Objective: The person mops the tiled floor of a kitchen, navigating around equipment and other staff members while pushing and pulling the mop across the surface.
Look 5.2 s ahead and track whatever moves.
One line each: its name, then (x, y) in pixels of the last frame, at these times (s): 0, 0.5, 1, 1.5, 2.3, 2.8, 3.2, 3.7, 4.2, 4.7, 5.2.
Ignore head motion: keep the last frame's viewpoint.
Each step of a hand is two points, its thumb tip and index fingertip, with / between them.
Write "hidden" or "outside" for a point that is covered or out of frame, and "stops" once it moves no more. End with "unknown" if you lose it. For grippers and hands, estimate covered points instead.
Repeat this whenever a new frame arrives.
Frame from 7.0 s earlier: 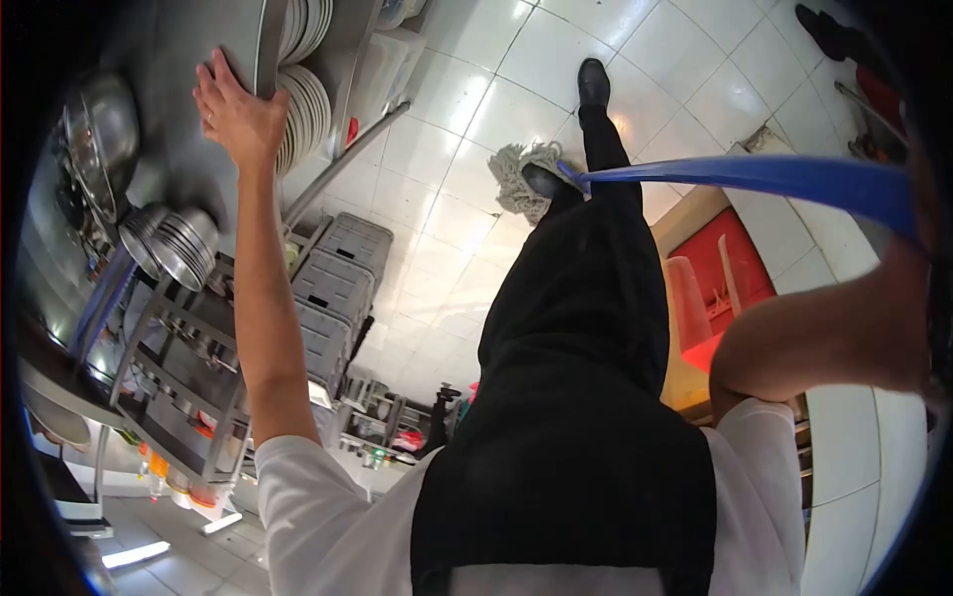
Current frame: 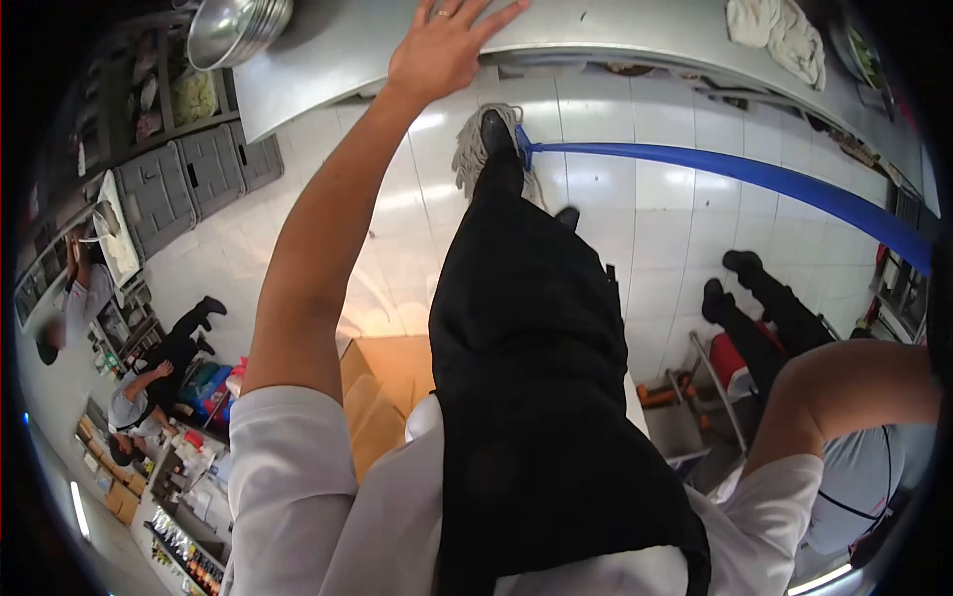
string mop with blue handle: hidden (653, 215) (662, 250) (696, 198) (831, 279) (888, 274) (860, 269) (761, 250) (515, 311) (506, 323) (742, 405)

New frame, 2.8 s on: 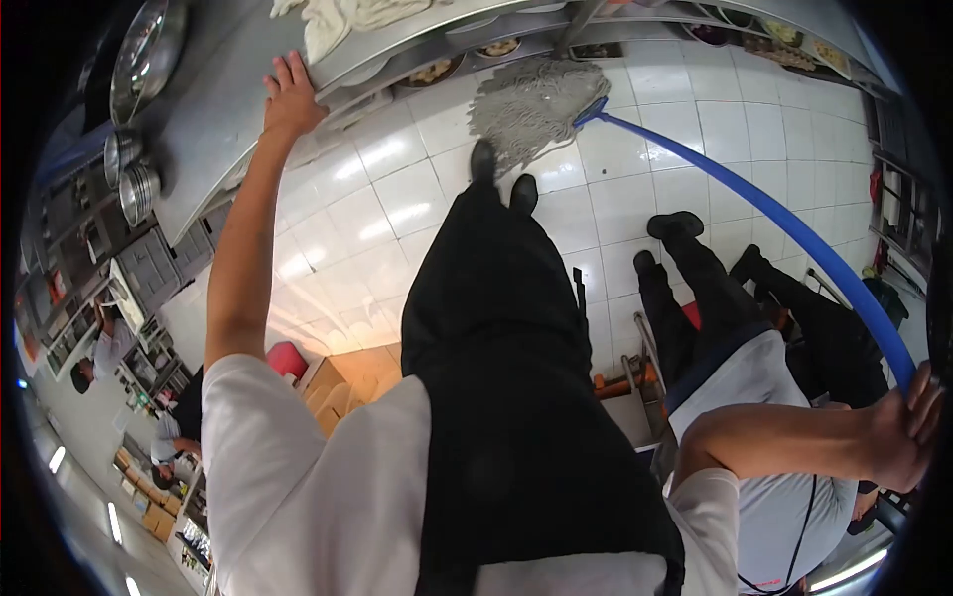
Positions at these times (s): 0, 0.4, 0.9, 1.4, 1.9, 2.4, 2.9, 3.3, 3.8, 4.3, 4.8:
string mop with blue handle: (700, 161) (673, 181) (520, 214) (290, 323) (296, 332) (404, 396) (518, 352) (393, 358) (306, 459) (330, 473) (396, 437)
left hand: (321, 95)/(302, 51) (739, 252)/(750, 228) (590, 263)/(590, 252) (315, 299)/(305, 295) (339, 299)/(340, 297) (531, 369)/(520, 359) (620, 385)/(625, 370) (437, 383)/(439, 372) (313, 409)/(317, 412) (298, 427)/(302, 426) (343, 409)/(350, 400)

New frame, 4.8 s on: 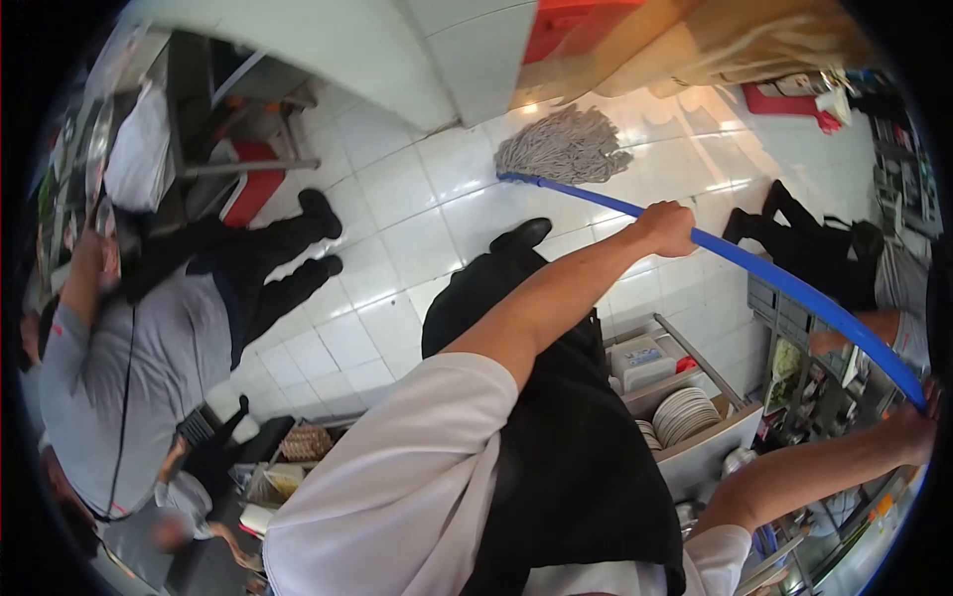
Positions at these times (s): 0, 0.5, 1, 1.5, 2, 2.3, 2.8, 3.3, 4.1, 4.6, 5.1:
string mop with blue handle: (622, 207) (360, 363) (330, 422) (416, 405) (605, 369) (510, 373) (338, 322) (407, 338) (344, 492) (303, 530) (271, 507)
left hand: (692, 243)/(678, 239) (447, 308)/(444, 310) (353, 401)/(350, 399) (494, 367)/(484, 368) (671, 393)/(668, 383) (590, 382)/(588, 373) (378, 268)/(369, 256) (505, 275)/(497, 263) (364, 422)/(362, 423) (303, 459)/(310, 462) (280, 457)/(280, 459)

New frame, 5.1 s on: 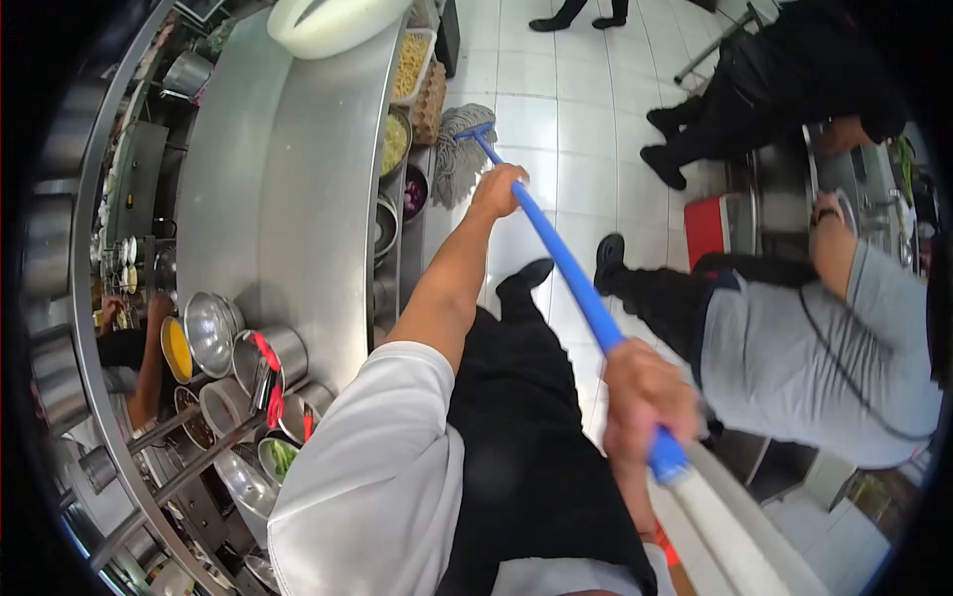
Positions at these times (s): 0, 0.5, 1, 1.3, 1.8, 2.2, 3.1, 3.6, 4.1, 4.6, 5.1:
string mop with blue handle: (520, 192) (589, 79) (562, 14) outside outside outside outside outside outside outside outside
left hand: (523, 186)/(519, 179) (618, 152)/(596, 152) (577, 94)/(568, 91) (568, 29)/(557, 29) outside outside outside outside outside outside outside
right hand: (616, 401)/(624, 410) (895, 193)/(881, 205) (819, 38)/(824, 65) outside unknown

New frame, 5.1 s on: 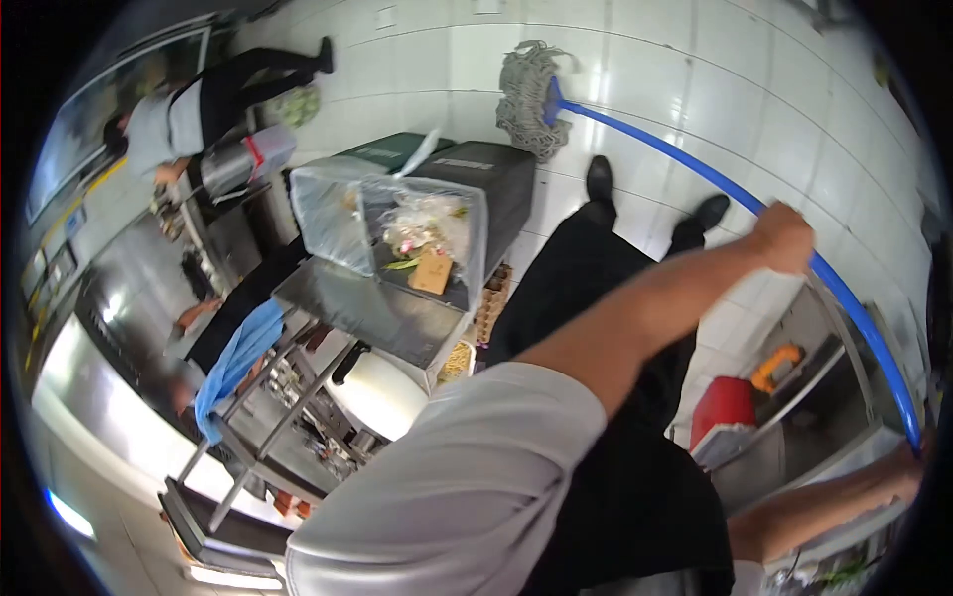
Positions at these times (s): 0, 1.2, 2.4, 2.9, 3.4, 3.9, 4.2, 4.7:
string mop with blue handle: (722, 182) (882, 417) outside (502, 40) hidden hidden hidden outside
left hand: (787, 257)/(787, 246) (867, 478)/(874, 475) (684, 46)/(687, 42) (499, 67)/(477, 58) (890, 199)/(884, 193) unknown

